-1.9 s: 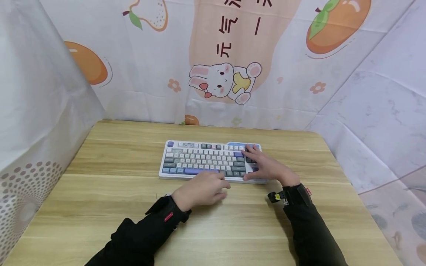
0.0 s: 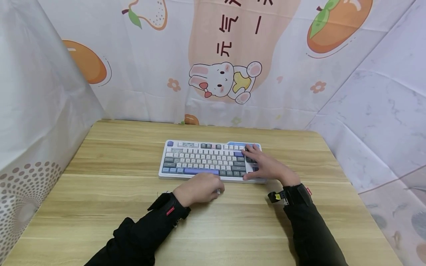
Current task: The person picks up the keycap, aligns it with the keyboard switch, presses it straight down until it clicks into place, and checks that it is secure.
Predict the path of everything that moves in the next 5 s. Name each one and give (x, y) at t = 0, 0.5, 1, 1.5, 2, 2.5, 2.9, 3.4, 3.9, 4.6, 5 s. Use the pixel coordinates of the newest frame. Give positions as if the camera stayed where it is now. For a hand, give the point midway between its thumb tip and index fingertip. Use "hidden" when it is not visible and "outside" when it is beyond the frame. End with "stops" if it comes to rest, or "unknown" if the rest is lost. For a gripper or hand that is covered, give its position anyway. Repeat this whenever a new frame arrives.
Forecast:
white keycap: (218, 192) (217, 193) (212, 183) (207, 178) (206, 166) (197, 164) (188, 160) (180, 157) stops
left hand: (225, 195) (223, 196) (218, 185) (214, 179) (208, 168) (203, 166) (194, 161) (183, 158) stops

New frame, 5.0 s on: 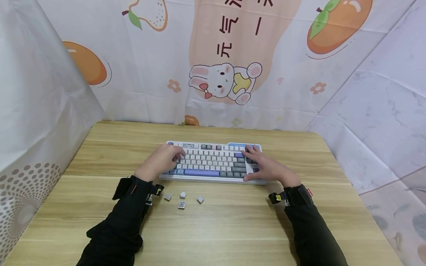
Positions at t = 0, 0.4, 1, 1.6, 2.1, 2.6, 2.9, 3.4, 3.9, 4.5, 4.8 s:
left hand: (183, 159) (184, 160) (185, 160) (183, 160) (181, 162) (181, 162) (182, 162) (182, 162) (183, 165) (199, 176) (208, 194)

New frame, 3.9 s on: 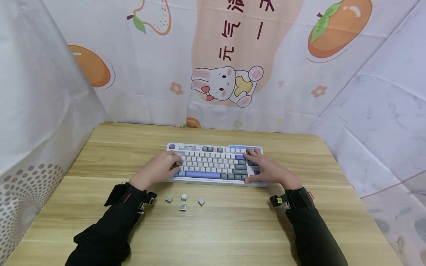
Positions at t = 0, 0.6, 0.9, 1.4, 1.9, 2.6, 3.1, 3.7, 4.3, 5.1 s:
white keycap: (201, 202) (201, 202) (201, 202) (203, 197) (202, 198) (198, 196) (197, 194) (198, 192) (189, 164) (173, 154)
left hand: (185, 167) (201, 178) (210, 195) (212, 204) (206, 202) (205, 203) (201, 202) (200, 197) (192, 171) (178, 158)

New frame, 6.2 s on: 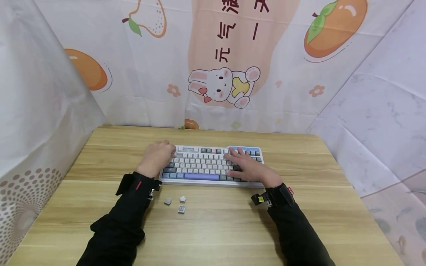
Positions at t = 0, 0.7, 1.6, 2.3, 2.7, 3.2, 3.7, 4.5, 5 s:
left hand: (176, 155) (179, 159) (178, 157) (178, 157) (178, 157) (178, 156) (178, 156) (179, 158) (181, 165)

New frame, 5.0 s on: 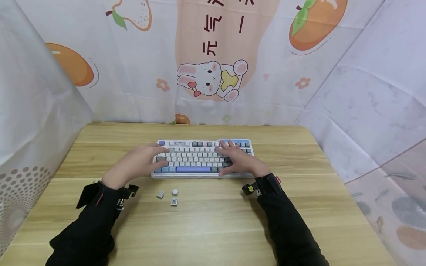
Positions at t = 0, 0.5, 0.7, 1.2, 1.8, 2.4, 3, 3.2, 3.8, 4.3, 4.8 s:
white keycap: (174, 202) (174, 202) (176, 202) (177, 189) (178, 186) (179, 186) (180, 177) (176, 172) (170, 165) (167, 160) (168, 159)
left hand: (171, 160) (183, 198) (182, 204) (182, 197) (183, 192) (184, 194) (184, 180) (180, 175) (175, 167) (169, 162) (173, 163)

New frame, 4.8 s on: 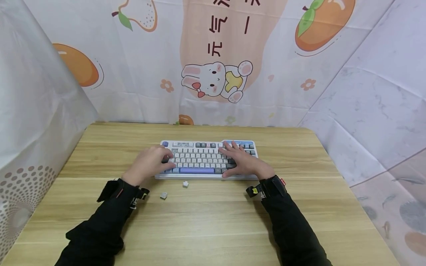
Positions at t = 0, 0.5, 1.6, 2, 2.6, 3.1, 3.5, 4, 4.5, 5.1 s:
white keycap: (172, 160) (173, 156) (184, 140) (185, 142) (185, 144) hidden hidden hidden hidden hidden
left hand: (176, 163) (178, 158) (189, 141) stops

